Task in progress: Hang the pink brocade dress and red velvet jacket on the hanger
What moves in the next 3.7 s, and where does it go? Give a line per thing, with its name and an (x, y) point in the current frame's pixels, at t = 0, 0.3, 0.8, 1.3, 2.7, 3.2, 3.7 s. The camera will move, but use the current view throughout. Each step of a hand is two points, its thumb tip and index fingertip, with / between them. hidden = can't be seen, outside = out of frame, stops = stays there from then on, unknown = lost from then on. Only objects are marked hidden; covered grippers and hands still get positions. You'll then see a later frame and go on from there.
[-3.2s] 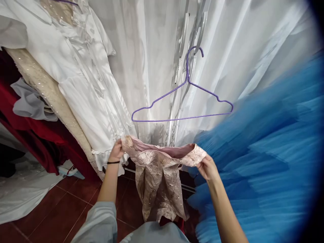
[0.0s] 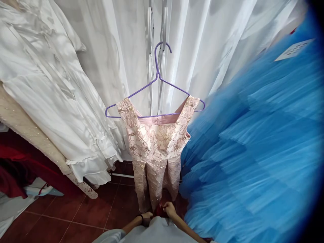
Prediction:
red velvet jacket: (167, 198) (166, 196) (197, 159) (197, 157) (40, 157) (72, 125) (113, 134)

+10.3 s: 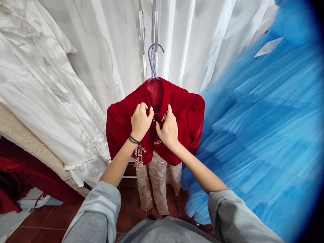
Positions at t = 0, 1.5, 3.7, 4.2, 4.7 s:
red velvet jacket: (155, 122) (157, 120) (196, 153) (184, 177) (164, 218)
left hand: (149, 109)/(148, 111) (147, 123)/(144, 118) unknown
right hand: (157, 123)/(165, 107) (176, 153)/(175, 155) (192, 142)/(192, 140) unknown

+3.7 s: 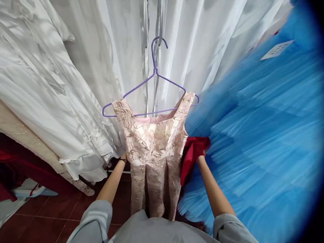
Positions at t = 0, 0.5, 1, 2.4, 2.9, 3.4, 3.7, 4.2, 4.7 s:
pink brocade dress: (155, 155) (155, 155) (155, 155) hidden hidden (148, 181) (145, 165) (151, 154) (175, 142)
red velvet jacket: (192, 154) (179, 177) (157, 216) hidden hidden hidden hidden hidden hidden
purple hanger: (155, 85) (155, 85) (155, 85) (155, 85) (155, 85) (155, 85) (155, 85) (155, 85) (163, 83)

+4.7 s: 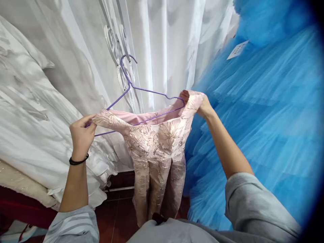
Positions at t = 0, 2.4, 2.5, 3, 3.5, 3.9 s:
pink brocade dress: (157, 154) (135, 159) stops
red velvet jacket: hidden (148, 214) (146, 209) (140, 204) (121, 216) outside
left hand: (99, 118)/(99, 116) (147, 201)/(148, 202) (144, 197)/(146, 193) (145, 191)/(144, 189) (126, 196)/(128, 191) (46, 225)/(46, 197)

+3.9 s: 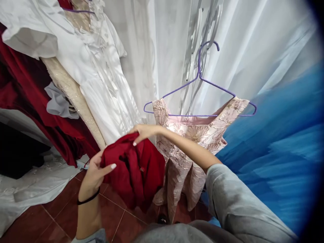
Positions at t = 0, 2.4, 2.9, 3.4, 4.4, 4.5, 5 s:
red velvet jacket: (134, 170) (166, 131) (170, 126) (201, 110) (191, 125) (190, 127) (193, 127)
purple hanger: (199, 88) (199, 88) (199, 88) (201, 88) (200, 79) stops
left hand: (120, 165)/(118, 149) (182, 96)/(175, 99) (166, 105)/(164, 104) (195, 105)/(195, 102) unknown

